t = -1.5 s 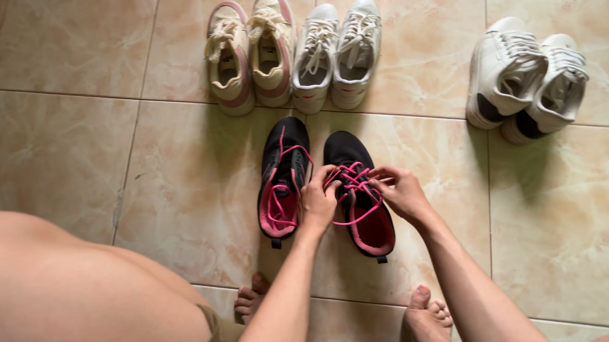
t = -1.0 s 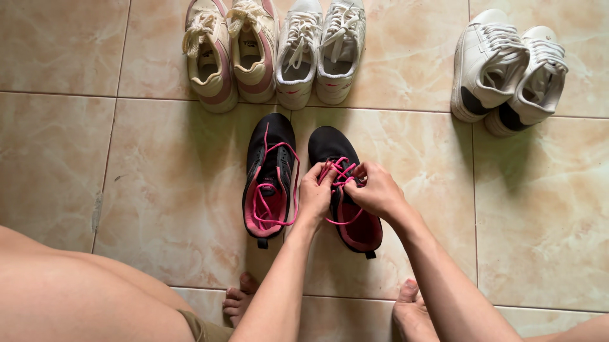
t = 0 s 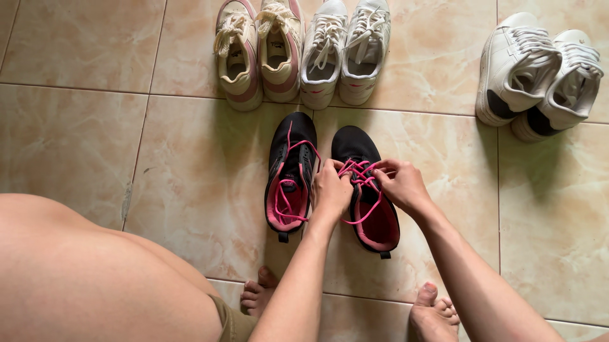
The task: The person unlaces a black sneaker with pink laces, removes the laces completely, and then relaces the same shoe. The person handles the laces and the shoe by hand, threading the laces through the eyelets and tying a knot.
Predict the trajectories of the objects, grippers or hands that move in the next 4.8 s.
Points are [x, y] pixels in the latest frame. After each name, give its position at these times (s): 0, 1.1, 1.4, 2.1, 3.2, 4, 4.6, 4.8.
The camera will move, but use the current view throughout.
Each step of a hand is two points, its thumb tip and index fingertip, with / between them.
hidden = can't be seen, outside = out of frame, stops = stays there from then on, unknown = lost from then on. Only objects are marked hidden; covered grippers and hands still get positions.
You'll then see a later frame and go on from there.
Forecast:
black sneaker with pink lining: [365, 190] [364, 192] [365, 193] [363, 175] [363, 176] [362, 180] stops
pink shoelace: [359, 174] [358, 178] [361, 178] [359, 160] [361, 163] [359, 166] stops
left hand: [349, 172]/[340, 169] [349, 185]/[349, 177] [349, 185]/[350, 178] [339, 169]/[342, 162] [352, 166]/[342, 165] [344, 168]/[344, 167] [345, 184]/[341, 182] [346, 184]/[341, 183]
right hand: [375, 171]/[374, 168] [374, 179]/[374, 175] [374, 178]/[377, 175] [382, 165]/[378, 157] [377, 164]/[385, 163] [377, 167]/[378, 159] [383, 168]/[385, 172] [381, 173]/[382, 182]

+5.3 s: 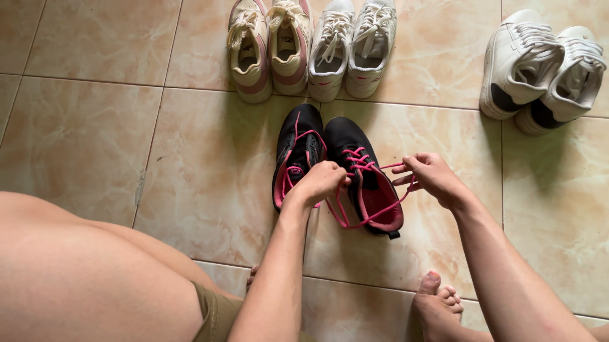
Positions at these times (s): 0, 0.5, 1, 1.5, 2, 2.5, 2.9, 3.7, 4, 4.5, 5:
pink shoelace: [362, 164] [375, 165] [386, 191] [381, 187] [376, 169] [374, 169] [408, 144] [417, 159] [410, 158] [409, 157] [413, 169]
left hand: [342, 173]/[346, 182] [380, 141]/[376, 159] [404, 153]/[411, 172] [376, 152]/[380, 127] [362, 156]/[366, 152] [370, 148]/[374, 143] [403, 122]/[411, 112] [411, 129]/[418, 118] [412, 122]/[416, 111] [417, 120]/[417, 112] [404, 130]/[399, 128]
right hand: [406, 157]/[400, 166] [434, 124]/[433, 145] [448, 148]/[418, 167] [425, 201]/[437, 167] [419, 251]/[440, 234] [418, 197]/[420, 195] [425, 138]/[414, 128] [421, 132]/[420, 124] [441, 119]/[434, 108] [435, 115]/[433, 104] [424, 127]/[421, 119]

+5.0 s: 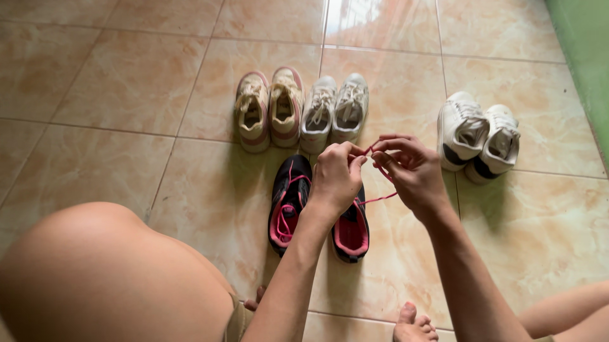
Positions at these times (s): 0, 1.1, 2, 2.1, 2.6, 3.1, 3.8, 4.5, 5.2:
black sneaker with pink lining: [350, 217] [350, 217] [350, 217] [350, 217] [350, 217] [356, 208] [357, 203] [365, 193] [365, 193]
pink shoelace: [371, 185] [354, 173] [341, 186] [339, 183] [339, 186] [362, 191] [366, 189] [365, 189] [364, 194]
left hand: [363, 155]/[360, 154] [349, 171]/[346, 172] [332, 191]/[323, 190] [334, 194]/[324, 195] [323, 193]/[319, 197] [337, 206]/[334, 207] [359, 179]/[363, 182] [328, 178]/[330, 176] [345, 190]/[342, 193]
right hand: [377, 153]/[375, 147] [362, 170]/[362, 170] [356, 197]/[354, 193] [355, 192]/[355, 192] [375, 193]/[377, 195] [394, 202]/[393, 211] [372, 192]/[369, 188] [389, 183]/[387, 182] [387, 206]/[386, 208]

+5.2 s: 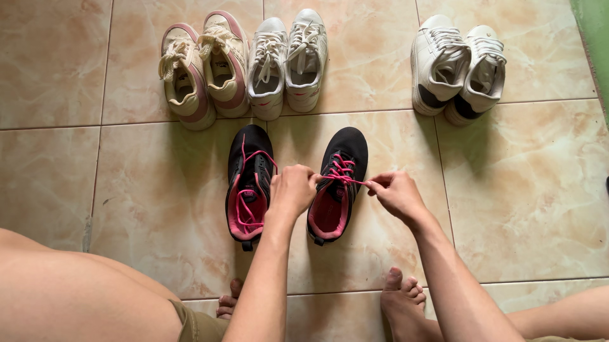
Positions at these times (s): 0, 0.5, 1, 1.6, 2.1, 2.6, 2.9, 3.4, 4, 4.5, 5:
black sneaker with pink lining: [338, 184] [338, 184] [338, 184] [338, 184] [338, 184] [338, 184] [338, 184] [338, 184] [338, 184] [341, 181] [350, 145]
pink shoelace: [341, 173] [342, 172] [340, 172] [338, 169] [337, 168] [337, 173] [340, 171] [340, 170] [343, 169] [343, 171] [351, 132]
left hand: [318, 175]/[315, 177] [306, 175]/[306, 177] [323, 188]/[327, 183] [335, 175]/[337, 166] [327, 164]/[329, 159] [331, 171]/[332, 162] [332, 176]/[340, 157] [329, 173]/[330, 171] [315, 180]/[309, 182] [325, 217]/[306, 210] [331, 177]/[328, 172]
right hand: [367, 182]/[367, 183] [365, 187]/[366, 190] [383, 176]/[370, 178] [347, 172]/[342, 165] [347, 165]/[347, 156] [337, 182]/[335, 176] [345, 173]/[347, 169] [342, 173]/[337, 177] [366, 169]/[377, 165] [326, 231]/[339, 247] [355, 180]/[339, 184]

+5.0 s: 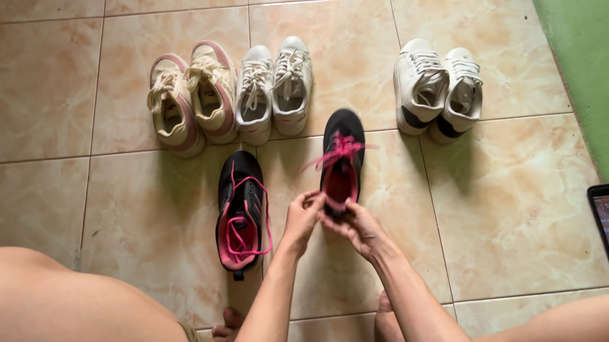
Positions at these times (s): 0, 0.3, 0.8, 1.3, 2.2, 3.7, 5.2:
black sneaker with pink lining: [342, 161] [376, 89] stops
black sneaker with pink lining: [240, 213] [240, 213] [240, 213] [244, 190] [304, 197] [298, 200] [305, 223]
pink shoelace: [343, 149] [374, 71] stops
pink shoelace: [239, 210] [239, 210] [239, 210] [245, 171] [321, 161] [359, 180] [363, 173]
left hand: [323, 195]/[321, 189] [287, 175]/[303, 162] [267, 175]/[270, 179] [251, 203]/[236, 201] [325, 211]/[323, 186] [308, 193]/[306, 176] [305, 228]/[296, 197]
right hand: [348, 198]/[332, 201] [369, 173]/[375, 151] [295, 214]/[297, 205] [266, 230]/[259, 223] [347, 175]/[351, 186] [309, 188]/[306, 182] [328, 191]/[323, 183]

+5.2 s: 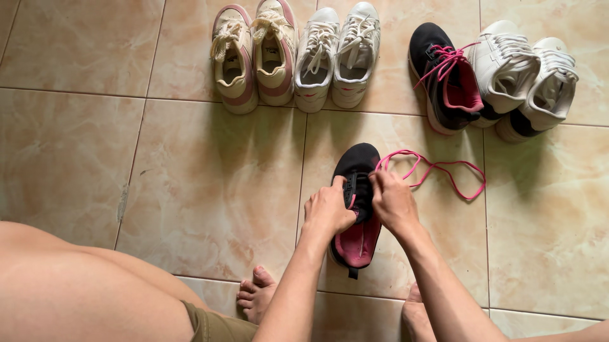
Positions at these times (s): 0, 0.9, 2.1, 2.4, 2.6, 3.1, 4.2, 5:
black sneaker with pink lining: [357, 207] [350, 213] [345, 209] [352, 207] [353, 207] [355, 207] [348, 217] [354, 222]
pink shoelace: [430, 165] [429, 173] [430, 168] [432, 168] [433, 166] [413, 162] [367, 182] [330, 191]
left hand: [346, 213]/[341, 181] [328, 199]/[333, 186] [326, 198]/[330, 186] [336, 187]/[338, 183] [334, 187]/[335, 182] [319, 180]/[324, 183] [298, 196]/[299, 187] [381, 182]/[373, 157]
right hand: [375, 181]/[371, 172] [350, 189]/[353, 190] [340, 191]/[342, 188] [352, 187]/[347, 183] [350, 186]/[347, 182] [377, 201]/[387, 189] [371, 208]/[371, 201] [411, 143]/[397, 144]

